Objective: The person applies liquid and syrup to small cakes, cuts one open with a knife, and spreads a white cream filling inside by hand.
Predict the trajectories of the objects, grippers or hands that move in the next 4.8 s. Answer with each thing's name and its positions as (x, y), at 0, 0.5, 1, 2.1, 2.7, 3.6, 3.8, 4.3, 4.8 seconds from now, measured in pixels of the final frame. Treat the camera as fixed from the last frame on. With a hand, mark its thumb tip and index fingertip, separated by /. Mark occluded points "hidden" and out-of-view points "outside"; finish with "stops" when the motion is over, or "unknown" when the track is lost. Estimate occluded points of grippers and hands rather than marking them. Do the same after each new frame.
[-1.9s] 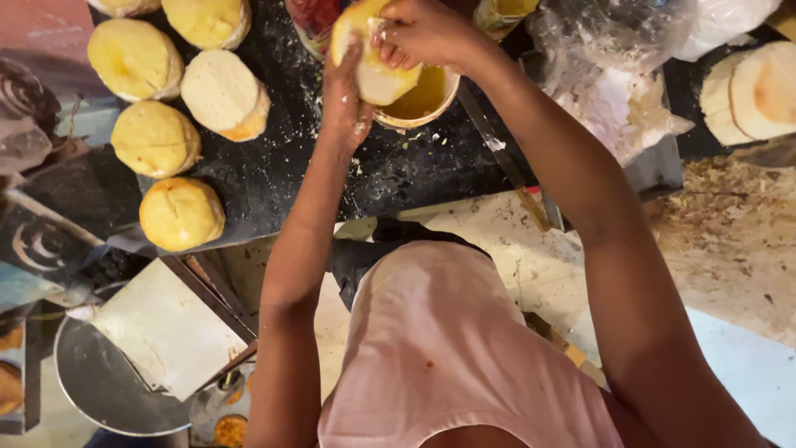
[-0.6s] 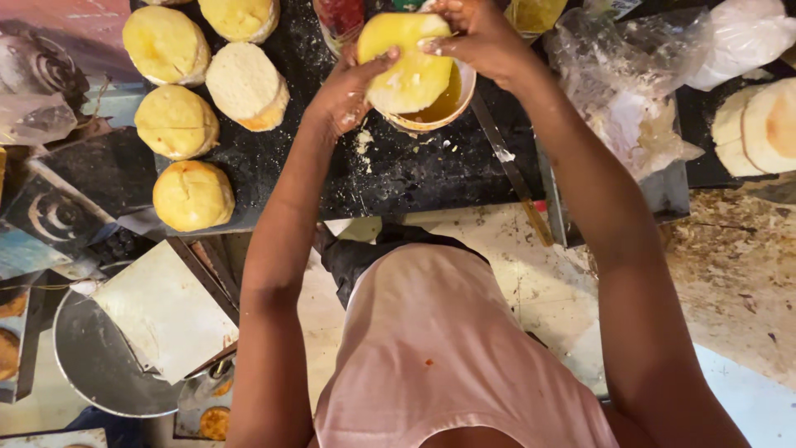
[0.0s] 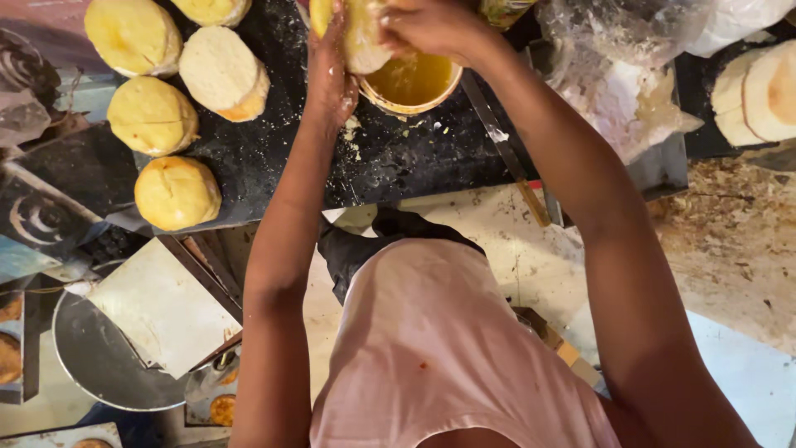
round sponge cake slice: (354, 27) (360, 23) (361, 26) (383, 92) (351, 77) (389, 89) (400, 92) (392, 43) (340, 62)
left hand: (339, 11)/(347, 2) (334, 9)/outside (329, 20)/(350, 6) (314, 49)/(377, 42) (277, 67)/(328, 30) (332, 71)/(366, 51) (346, 61)/(383, 53) (320, 20)/outside (257, 64)/(315, 31)
right hand: (388, 20)/(386, 39) (419, 24)/(414, 24) (372, 40)/(372, 56) (387, 10)/(387, 32) (416, 24)/(411, 34) (366, 36)/(364, 50) (371, 54)/(362, 51) (439, 7)/outside (403, 37)/(419, 52)

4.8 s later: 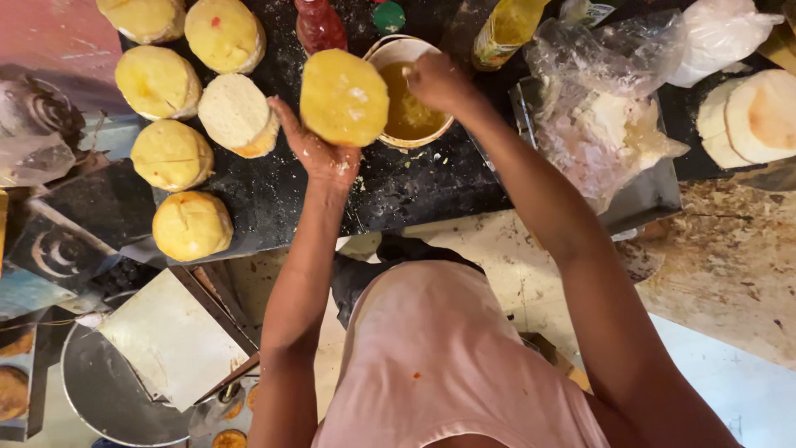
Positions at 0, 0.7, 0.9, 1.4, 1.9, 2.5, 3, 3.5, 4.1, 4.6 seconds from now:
round sponge cake slice: (343, 98) (347, 132) (303, 179) (279, 201) (330, 199) stops
long knife with wooden handle: (501, 185) (501, 185) (501, 185) (501, 185) (501, 185) (501, 185) (479, 161) (637, 253) (634, 231) (595, 235)
left hand: (268, 101)/(321, 72) (277, 116)/(339, 102) (237, 160)/(285, 152) (234, 213)/(243, 182) (260, 204)/(256, 173) (336, 214)/(329, 179) (415, 224)/(424, 204) (566, 128)/(556, 116) (586, 150)/(564, 131) (599, 152)/(584, 149)
right hand: (403, 76)/(417, 88) (356, 121)/(361, 77) (314, 168)/(311, 135) (298, 180)/(291, 163) (317, 168)/(307, 154) (491, 133)/(491, 124) (482, 189)/(493, 166) (645, 282)/(654, 272) (643, 280)/(650, 246) (599, 243)/(594, 242)

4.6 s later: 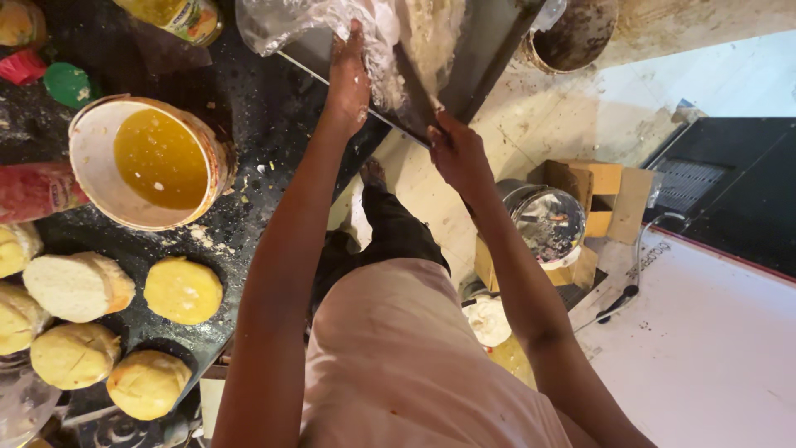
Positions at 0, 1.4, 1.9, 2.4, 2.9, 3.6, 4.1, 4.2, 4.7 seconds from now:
long knife with wooden handle: (429, 115) (226, 265) (211, 287) (223, 288) (231, 270) (209, 305) (209, 314) (199, 307) (193, 321)
left hand: (352, 25)/(358, 21) (125, 385)/(123, 363) (125, 394)/(120, 375) (120, 391)/(116, 371) (127, 389)/(121, 370) (134, 383)/(127, 365) (128, 394)/(123, 374) (125, 397)/(122, 378) (133, 355)/(131, 321)
right hand: (428, 128)/(427, 127) (274, 262)/(243, 259) (261, 285)/(237, 278) (277, 283)/(268, 279) (272, 251)/(251, 251) (271, 291)/(269, 289) (266, 291)/(260, 286) (269, 285)/(263, 283) (262, 297)/(255, 290)

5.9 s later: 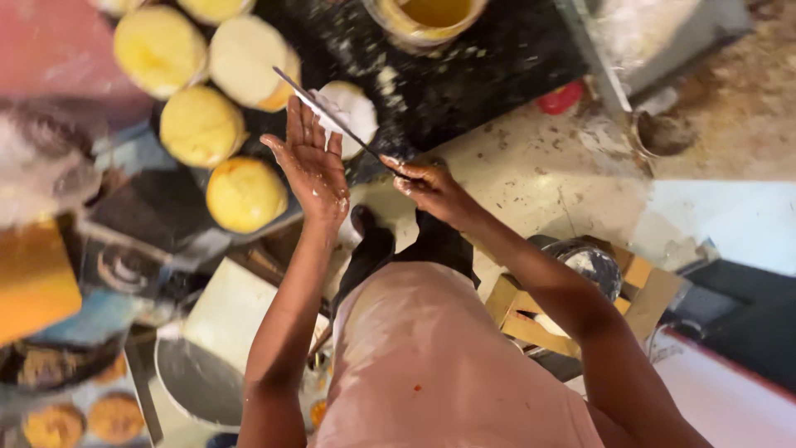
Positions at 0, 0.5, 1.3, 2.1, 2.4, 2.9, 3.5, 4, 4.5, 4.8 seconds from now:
long knife with wooden handle: (367, 147) (647, 19) (615, 6) (606, 77) stops
red syrup bottle: hidden outside outside outside outside outside outside outside (142, 120) (137, 117)
left hand: (262, 139)/(295, 95) outside (579, 62)/outside (264, 247)/(251, 239) (269, 229)/(249, 214) (318, 142)/(289, 118) (317, 47)/(272, 23) outside (132, 123)/(117, 96) (131, 124)/(134, 93)
right hand: (393, 183)/(381, 153) (647, 44)/(641, 45) (611, 37)/(625, 22) (284, 157)/(249, 142) (278, 111)/(259, 94) outside (535, 67)/(567, 29) (593, 57)/(634, 15) (440, 43)/outside (443, 64)/outside

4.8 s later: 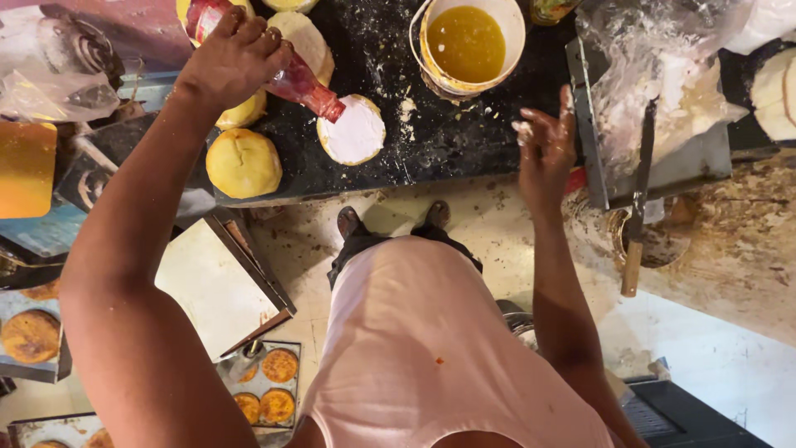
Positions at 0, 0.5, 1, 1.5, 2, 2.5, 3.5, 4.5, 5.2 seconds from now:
red syrup bottle: (274, 62) (277, 60) (274, 62) (273, 65) (272, 70) (272, 75) (470, 128) (605, 102) (605, 102)
round sponge cake slice: (300, 42) (300, 42) (300, 42) (300, 42) (300, 42) (300, 42) (300, 42) (318, 68) (408, 137)
left hand: (266, 65)/(282, 45) (275, 66)/(291, 49) (276, 69)/(291, 51) (272, 72)/(291, 56) (270, 75)/(285, 60) (270, 80)/(286, 63) (495, 160)/(472, 97) (315, 69)/(289, 70) (386, 148)/(391, 121)
right hand: (524, 128)/(569, 89) (533, 139)/(578, 109) (533, 136)/(578, 101) (536, 135)/(577, 104) (532, 130)/(574, 96) (520, 121)/(566, 82) (452, 153)/(493, 99) (560, 172)/(612, 178) (420, 166)/(428, 147)

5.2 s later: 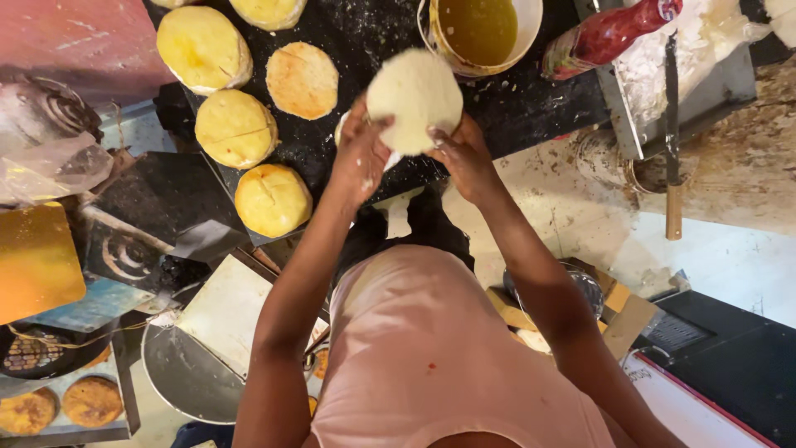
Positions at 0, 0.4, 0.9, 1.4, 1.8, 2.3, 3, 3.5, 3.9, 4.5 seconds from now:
round sponge cake slice: (414, 101) (441, 70) (424, 40) outside outside outside outside outside outside outside
left hand: (391, 119)/(386, 87) (417, 103)/(408, 77) (391, 30)/(406, 23) outside outside outside outside outside outside outside
right hand: (433, 129)/(433, 106) (451, 74)/(441, 58) outside outside (455, 4)/outside outside outside outside outside (457, 16)/(465, 7)

